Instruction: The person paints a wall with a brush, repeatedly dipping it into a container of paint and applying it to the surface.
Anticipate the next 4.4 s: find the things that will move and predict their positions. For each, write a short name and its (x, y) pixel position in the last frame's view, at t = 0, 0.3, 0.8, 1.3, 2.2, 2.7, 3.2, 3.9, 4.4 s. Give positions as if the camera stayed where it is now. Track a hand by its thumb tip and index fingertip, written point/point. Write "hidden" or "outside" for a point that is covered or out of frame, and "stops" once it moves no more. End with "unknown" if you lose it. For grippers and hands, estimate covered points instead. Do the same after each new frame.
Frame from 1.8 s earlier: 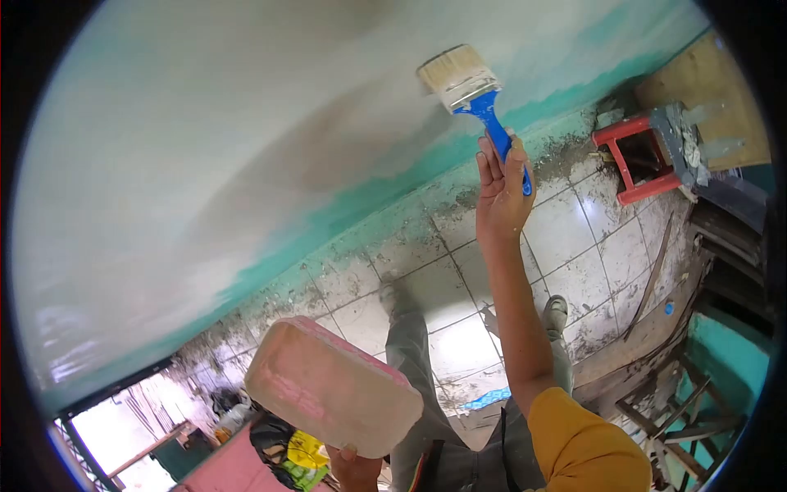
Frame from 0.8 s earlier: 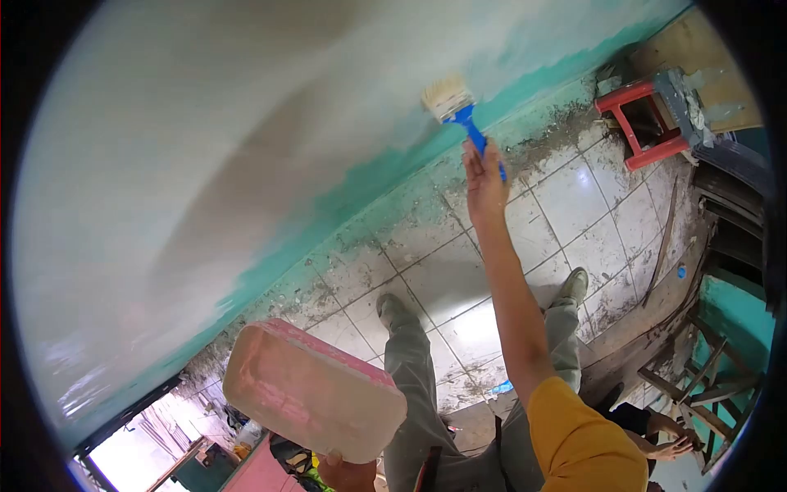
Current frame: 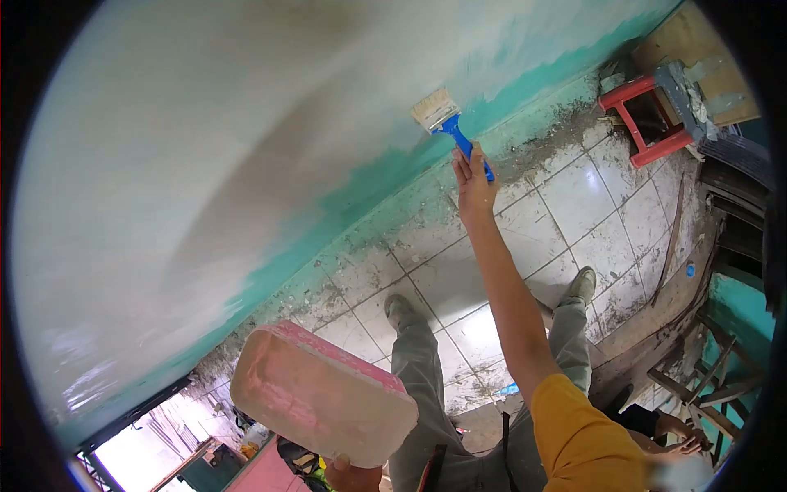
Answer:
paintbrush with blue handle: (449, 125) (455, 148) (519, 136) hidden hidden hidden (582, 49) outside (560, 56)
pink plastic paint container: (322, 395) (333, 397) (352, 359) (692, 252) hidden (764, 254) (562, 255) (525, 297) (507, 302)
left hand: (329, 460)/(321, 414) (347, 461)/(331, 417) (374, 435)/(356, 380) (714, 369)/(640, 279) unknown
right hand: (480, 149)/(471, 143) (475, 160)/(468, 159) (592, 178)/(566, 163) unknown

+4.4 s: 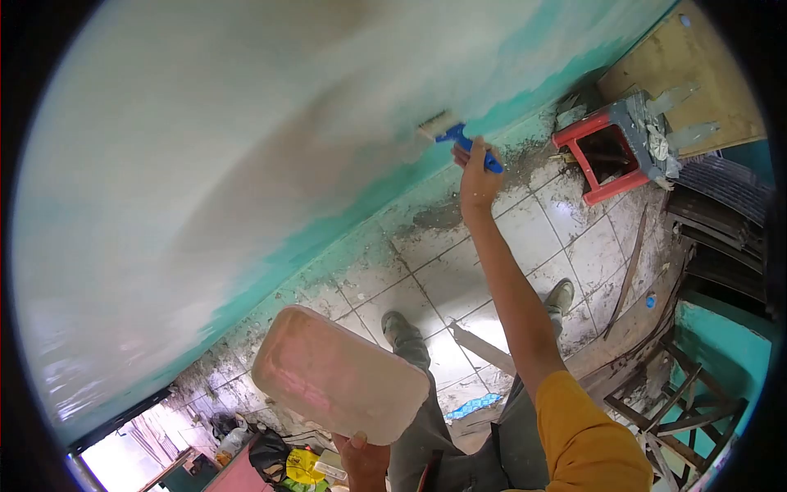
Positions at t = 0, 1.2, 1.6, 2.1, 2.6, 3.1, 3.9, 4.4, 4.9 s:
paintbrush with blue handle: (455, 133) (459, 126) (460, 124) (452, 156) (495, 87) (466, 153) hidden hidden hidden
pink plastic paint container: (341, 375) (345, 379) (344, 381) (338, 379) (341, 375) (346, 369) (708, 293) hidden hidden
left hand: (361, 438)/(343, 392) (362, 444)/(346, 398) (363, 446)/(348, 397) (351, 444)/(332, 401) (354, 443)/(337, 398) (363, 435)/(343, 391) (712, 387)/(658, 326) unknown
right hand: (480, 140)/(471, 140) (489, 146)/(479, 141) (484, 136)/(476, 135) (469, 163)/(464, 161) (523, 123)/(511, 113) (485, 161)/(479, 162) unknown

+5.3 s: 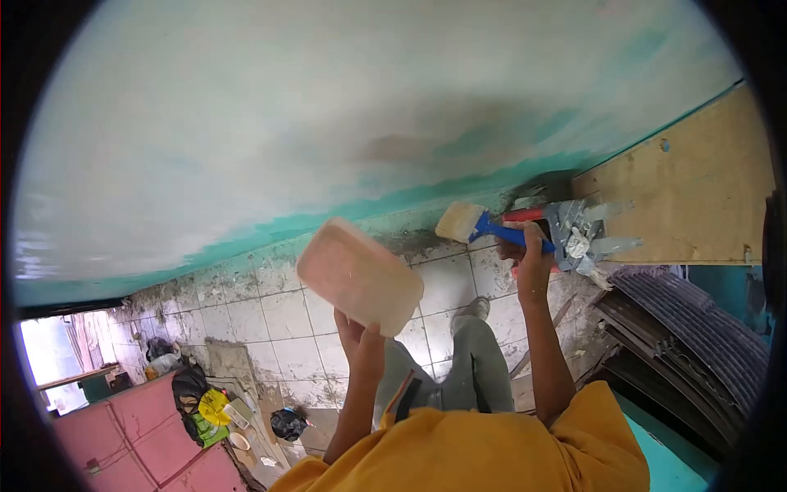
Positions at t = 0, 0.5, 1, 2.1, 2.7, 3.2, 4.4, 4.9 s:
paintbrush with blue handle: (486, 226) (428, 204) (415, 194) (416, 208) (425, 190) (429, 187) (436, 178) (442, 175)
pink plastic paint container: (359, 277) (342, 277) (327, 289) (327, 309) (333, 303) (329, 306) (330, 295) (341, 293)
left hand: (378, 320)/(349, 291) (354, 307)/(333, 289) (336, 314)/(325, 302) (339, 335)/(326, 323) (344, 333)/(328, 318) (339, 338)/(325, 321) (341, 326)/(326, 312) (351, 327)/(335, 306)
right hand: (530, 224)/(510, 229) (434, 225)/(431, 219) (417, 208)/(415, 211) (420, 216)/(419, 222) (427, 206)/(425, 205) (433, 204)/(430, 209) (441, 198)/(436, 199) (449, 196)/(443, 200)

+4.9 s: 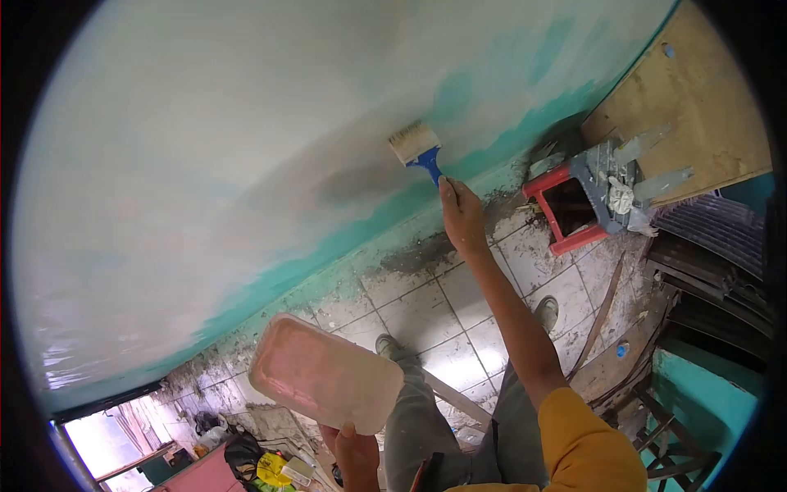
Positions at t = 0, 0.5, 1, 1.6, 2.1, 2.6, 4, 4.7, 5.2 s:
paintbrush with blue handle: (427, 159) (580, 245) hidden hidden hidden hidden (465, 158) (465, 141) (478, 73)
pink plastic paint container: (326, 374) (361, 345) (493, 421) (716, 390) (652, 434) (677, 365) (414, 341) (391, 371) (394, 393)
left hand: (348, 425)/(328, 388) (392, 420)/(347, 365) outside/(415, 413) (687, 480)/(643, 425) outside/(559, 447) outside/(578, 400) (444, 395)/(410, 360) (424, 427)/(391, 387) (434, 450)/(396, 406)
right hand: (446, 185)/(441, 194) (604, 335)/(601, 317) unknown

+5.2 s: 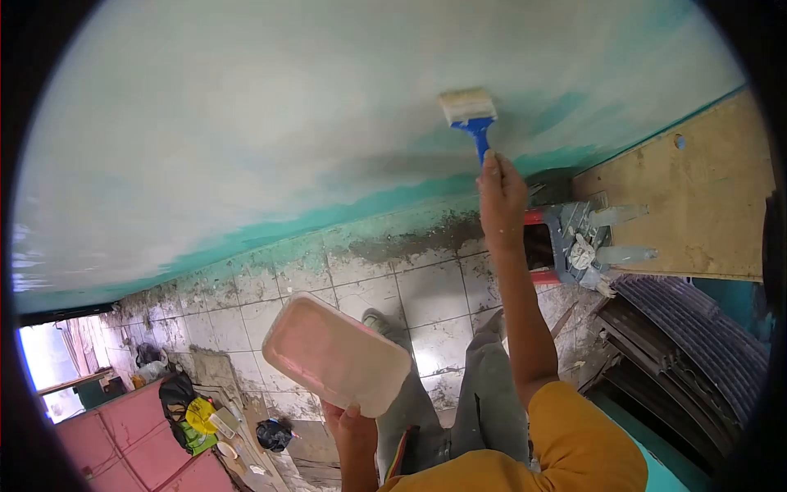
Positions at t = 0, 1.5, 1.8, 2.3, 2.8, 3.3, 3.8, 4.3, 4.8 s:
paintbrush with blue handle: (476, 127) (488, 147) (515, 108) (452, 164) (435, 177) (438, 139) (417, 202) (430, 148) (416, 180)
pink plastic paint container: (336, 354) (346, 347) (339, 347) (321, 346) (305, 345) (286, 335) (279, 337) (271, 342) (270, 345)
right hand: (486, 161)/(477, 172) (496, 170)/(489, 174) (518, 151)/(504, 145) (460, 181)/(456, 189) (438, 196)/(436, 200) (439, 175)/(437, 176) (422, 210)/(420, 219) (428, 184)/(420, 181) (421, 197)/(416, 205)

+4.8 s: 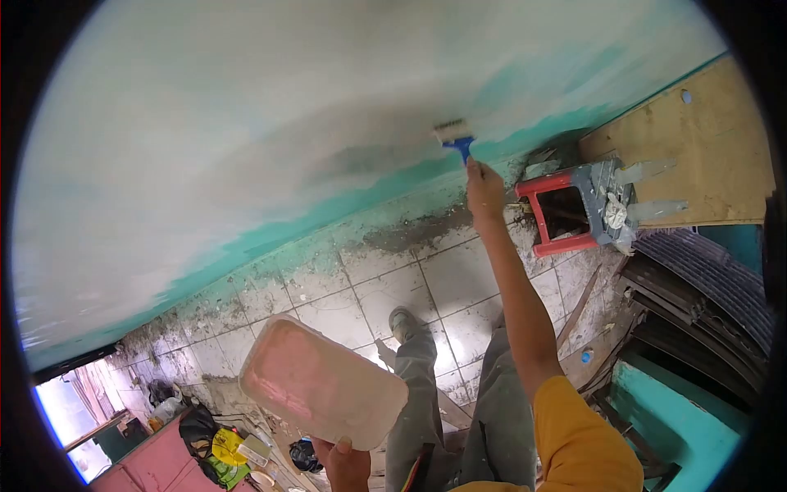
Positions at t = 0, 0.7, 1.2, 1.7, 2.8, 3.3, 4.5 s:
paintbrush with blue handle: (462, 144) (455, 167) (476, 130) (474, 171) hidden hidden hidden
pink plastic paint container: (323, 381) (322, 381) (326, 376) (347, 379) hidden hidden hidden
left hand: (342, 441)/(321, 399) (343, 441)/(319, 402) (352, 437)/(323, 396) (385, 448)/(339, 397) unknown
right hand: (473, 163)/(465, 174) (466, 179)/(460, 188) (487, 156)/(475, 157) (492, 186)/(483, 193) unknown

